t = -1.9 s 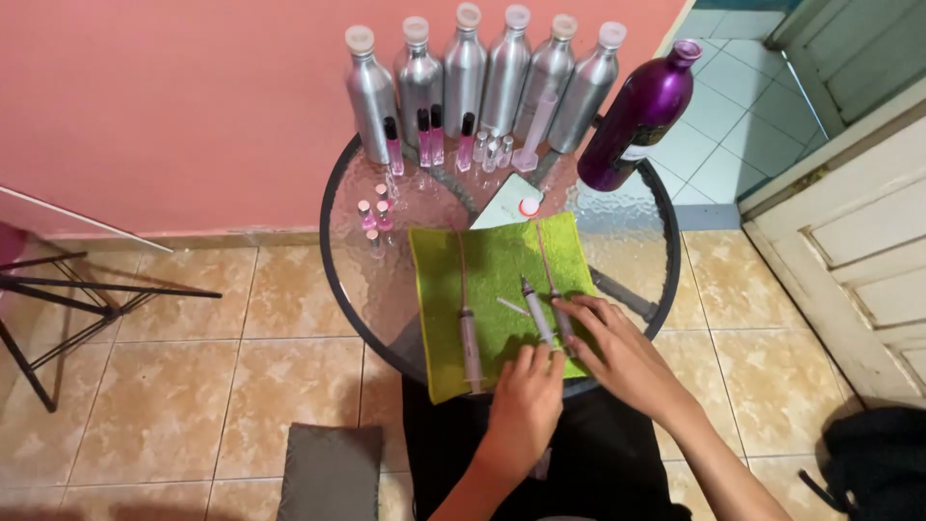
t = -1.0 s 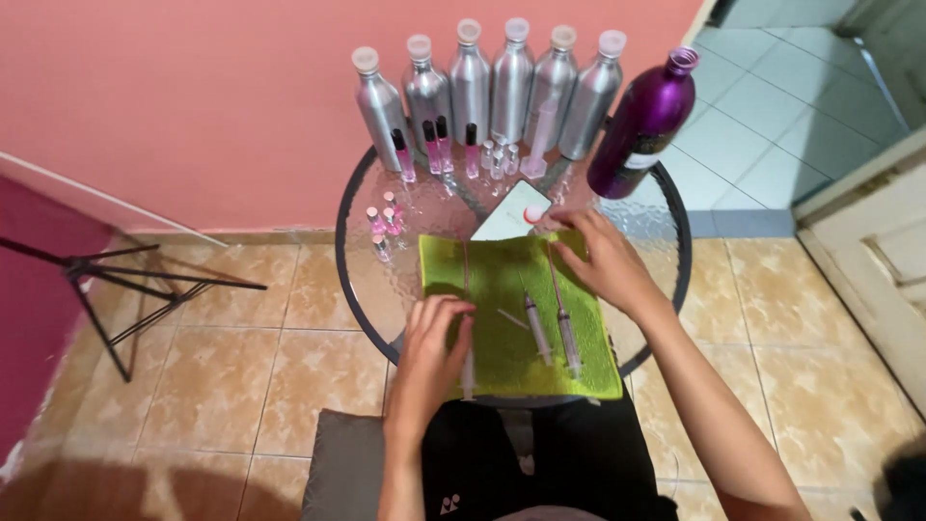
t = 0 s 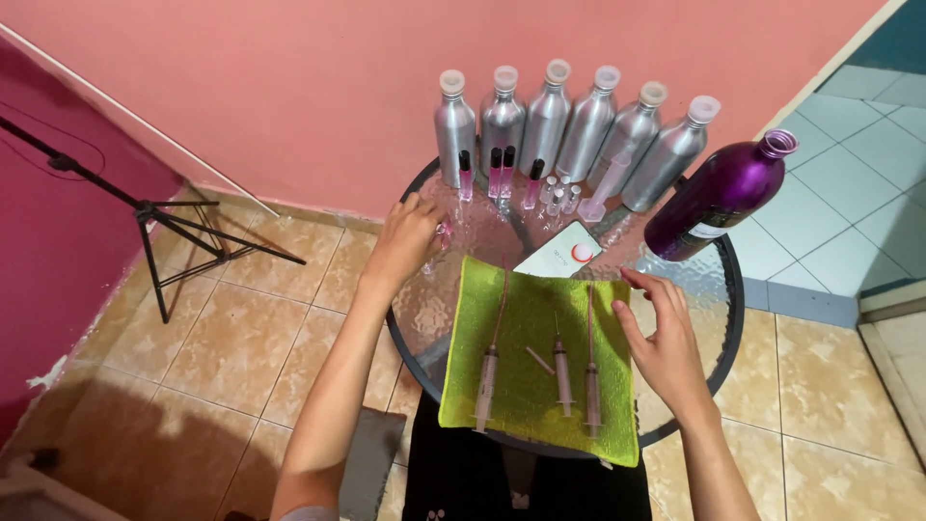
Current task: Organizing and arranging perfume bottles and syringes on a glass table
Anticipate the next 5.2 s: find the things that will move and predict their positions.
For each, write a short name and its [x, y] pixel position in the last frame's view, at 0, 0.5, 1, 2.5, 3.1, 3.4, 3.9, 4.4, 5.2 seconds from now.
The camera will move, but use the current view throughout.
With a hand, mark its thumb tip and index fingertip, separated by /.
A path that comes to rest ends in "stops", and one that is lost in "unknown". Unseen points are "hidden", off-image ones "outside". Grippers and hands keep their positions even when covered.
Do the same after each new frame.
small glass perfume vial: [443, 232] [443, 232] [450, 241] [581, 349] [834, 137] [806, 129] [804, 131] [809, 122] [602, 347]
small silver vial cap: [422, 242] [401, 259] [415, 280] stops
pink vial spray top: hidden hidden hidden [588, 331] [451, 321] [450, 321] [454, 323] [454, 321] [597, 341]
left hand: [440, 244]/[443, 230] [401, 269]/[393, 266] [415, 288]/[409, 279] [589, 333]/[589, 326] [458, 320]/[461, 315] [457, 319]/[460, 318] [462, 321]/[465, 317] [462, 320]/[464, 315] [609, 346]/[610, 333]
right hand: [616, 307]/[623, 272] [470, 256]/[465, 231] [438, 252]/[432, 230] [578, 370]/[584, 353] [824, 154]/[838, 129] [816, 144]/[812, 118] [823, 134]/[811, 115] [840, 128]/[813, 106] [611, 367]/[607, 335]

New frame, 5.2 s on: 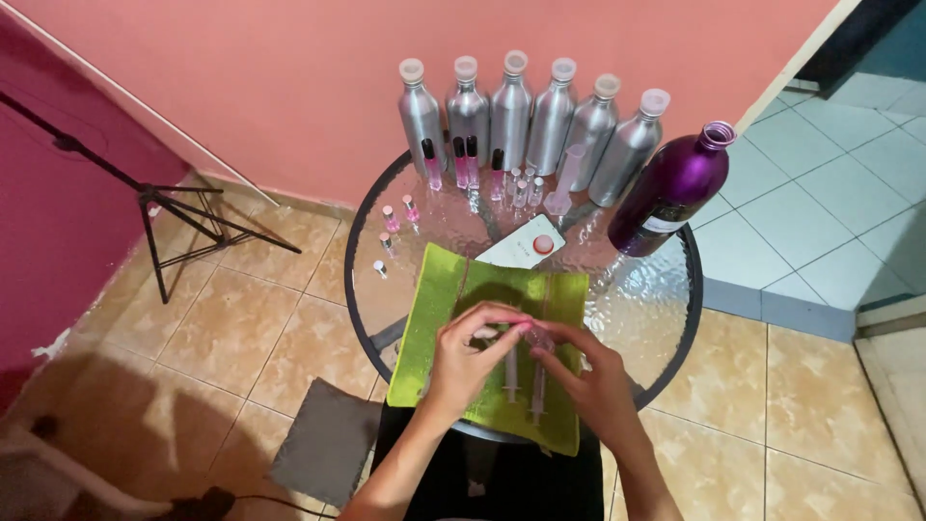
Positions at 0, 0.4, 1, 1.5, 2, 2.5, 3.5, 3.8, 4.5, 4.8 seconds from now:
small glass perfume vial: [537, 339] [545, 362] [470, 384] [418, 257] [413, 243] [419, 274] [388, 240] stops
small glass perfume vial: [411, 208] [411, 208] [411, 208] [411, 208] [411, 208] [411, 208] [411, 208] [411, 208] [450, 242] [487, 327]
small silver vial cap: [379, 266] [379, 266] [379, 266] [373, 270] [395, 272] [411, 278] [389, 233] stops
pink vial spray top: [514, 329] [523, 350] [459, 373] [406, 248] [399, 234] hidden hidden hidden hidden hidden
pink vial top with silver cap: [407, 200] [407, 200] [407, 200] [407, 200] [407, 200] [407, 200] [407, 200] [407, 200] [449, 236] [481, 320]
left hand: [525, 334]/[526, 321] [532, 357]/[533, 344] [413, 386]/[405, 331] [343, 266]/[338, 256] [385, 270]/[363, 244] [396, 274]/[383, 256] [377, 253]/[364, 234] [354, 268]/[346, 232] [357, 276]/[363, 260] [473, 321]/[475, 305]
right hand: [536, 357]/[536, 326] [544, 375]/[537, 359] [456, 397]/[455, 369] [395, 267]/[403, 246] [389, 259]/[392, 230] [400, 274]/[390, 271] [377, 245]/[369, 222] [400, 210]/[397, 183] [435, 253]/[430, 236] [479, 346]/[479, 320]

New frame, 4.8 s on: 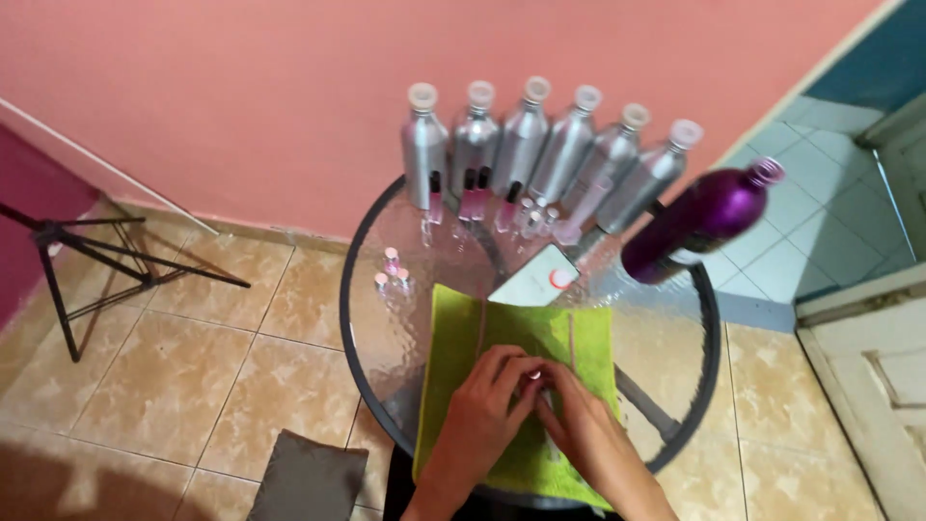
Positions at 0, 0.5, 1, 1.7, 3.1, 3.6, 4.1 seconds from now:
small glass perfume vial: [535, 379] [562, 426] [608, 408] [815, 164] [806, 160] [633, 309] [498, 394]
pink vial top with silver cap: [534, 375] [557, 431] [489, 382] [421, 360] [423, 364] [460, 357] [475, 393]
left hand: [536, 382]/[539, 364] [577, 432]/[556, 431] [495, 381]/[491, 384] [433, 355]/[428, 360] [433, 359]/[432, 360] [473, 360]/[477, 342] [483, 395]/[484, 387]
right hand: [536, 405]/[530, 375] [555, 453]/[558, 428] [600, 418]/[601, 392] [798, 187]/[783, 162] [815, 173]/[799, 136] [632, 316]/[624, 310] [504, 405]/[499, 382]

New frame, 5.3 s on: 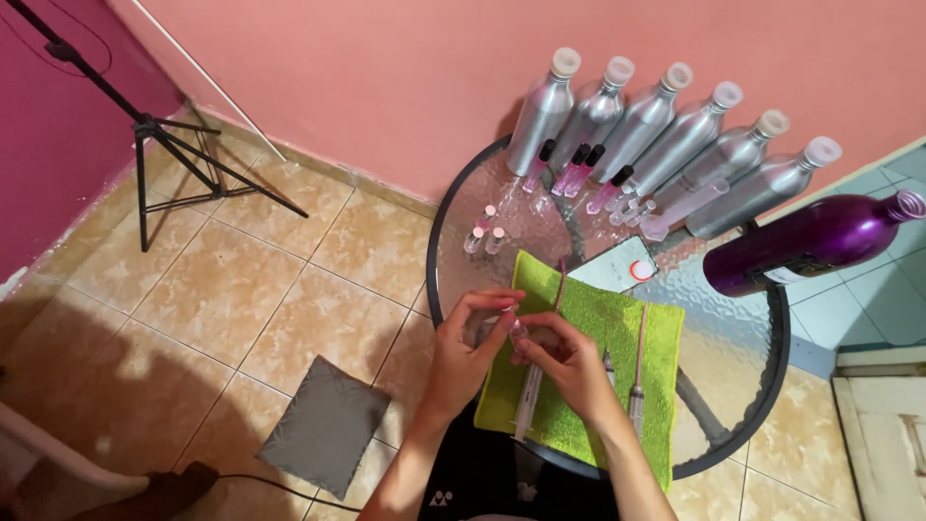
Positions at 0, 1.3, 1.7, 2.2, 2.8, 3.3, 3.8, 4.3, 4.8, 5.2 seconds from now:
small glass perfume vial: [517, 333] [510, 218] stops
small glass perfume vial: [486, 219] [489, 214] [487, 204] [580, 294] [636, 375] [737, 380] outside outside outside outside
pink vial top with silver cap: [509, 308] [514, 210] stops
pink vial top with silver cap: [489, 210] [494, 208] [492, 196] [582, 283] [621, 353] [576, 331] [514, 317] stops
left hand: [515, 317]/[513, 302] [479, 229]/[503, 212] [489, 228]/[496, 208] [599, 322]/[605, 290] [651, 365]/[627, 373] [588, 331]/[583, 330] [520, 318]/[518, 326] [519, 321]/[516, 331] [522, 321]/[513, 338] [524, 322]/[519, 331]
right hand: [517, 346]/[511, 318] [500, 234]/[508, 214] [502, 238]/[508, 212] [596, 296]/[582, 267] [657, 382]/[640, 369] [757, 387]/[747, 378] outside outside outside outside

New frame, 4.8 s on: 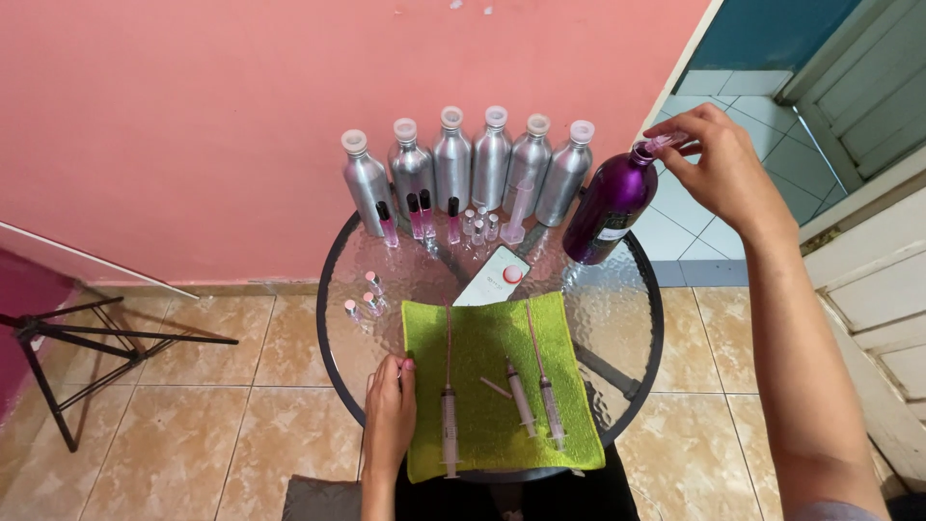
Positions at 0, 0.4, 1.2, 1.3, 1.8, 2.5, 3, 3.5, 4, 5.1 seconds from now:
small glass perfume vial: [667, 142] [678, 151] [506, 384] [504, 386] [494, 401] [492, 395] [467, 403] [442, 358] [391, 275] [382, 290]
pink vial top with silver cap: [404, 368] [405, 367] [483, 385] [482, 385] [479, 396] [415, 379] [454, 400] [441, 348] [390, 265] [381, 284]
left hand: [408, 366]/[410, 384] [410, 366]/[413, 376] [488, 382]/[481, 394] [488, 383]/[479, 393] [486, 397]/[472, 407] [418, 381]/[433, 379] [468, 403]/[465, 394] [416, 397]/[405, 356] [360, 330]/[347, 316] [352, 301]/[348, 292]
right hand: [657, 148]/[642, 142] [658, 149]/[659, 142] [501, 398]/[494, 374] [500, 401]/[493, 378] [494, 413]/[490, 397] [497, 395]/[491, 376] [478, 409]/[477, 394] [446, 377]/[434, 342] [394, 287]/[394, 261] [378, 301]/[378, 286]

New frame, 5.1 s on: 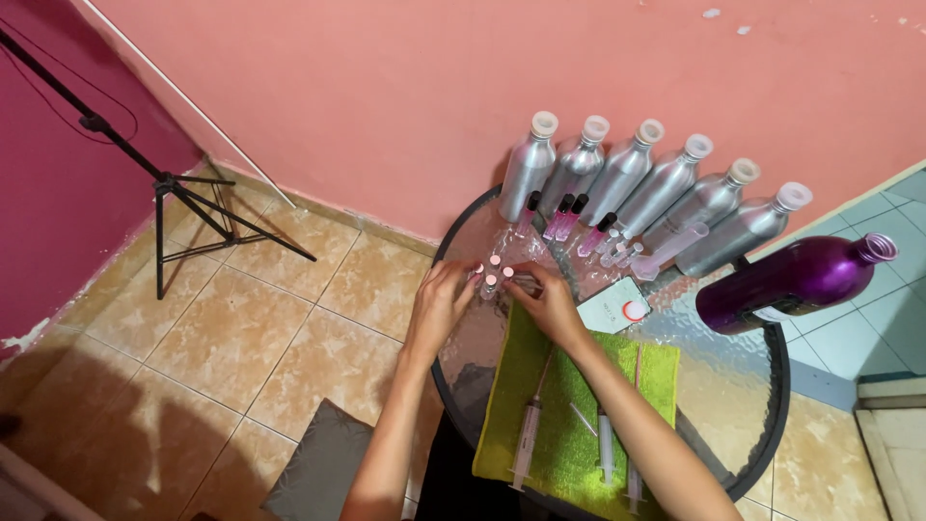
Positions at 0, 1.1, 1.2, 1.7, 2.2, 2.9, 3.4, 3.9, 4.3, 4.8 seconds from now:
left hand: [482, 280]/[480, 269] [502, 308]/[470, 291] [499, 309]/[470, 292] [500, 309]/[473, 268] [491, 305]/[473, 287] [494, 303]/[476, 282] [471, 299]/[461, 283] [496, 276]/[502, 268] [496, 311]/[481, 266] [496, 296]/[488, 261]
right hand: [499, 287]/[502, 272] [459, 273]/[454, 249] [459, 272]/[456, 250] [467, 263]/[462, 244] [463, 277]/[454, 238] [460, 275]/[452, 247] [538, 270]/[534, 243] [510, 294]/[515, 253] [515, 298]/[502, 257] [515, 291]/[503, 250]

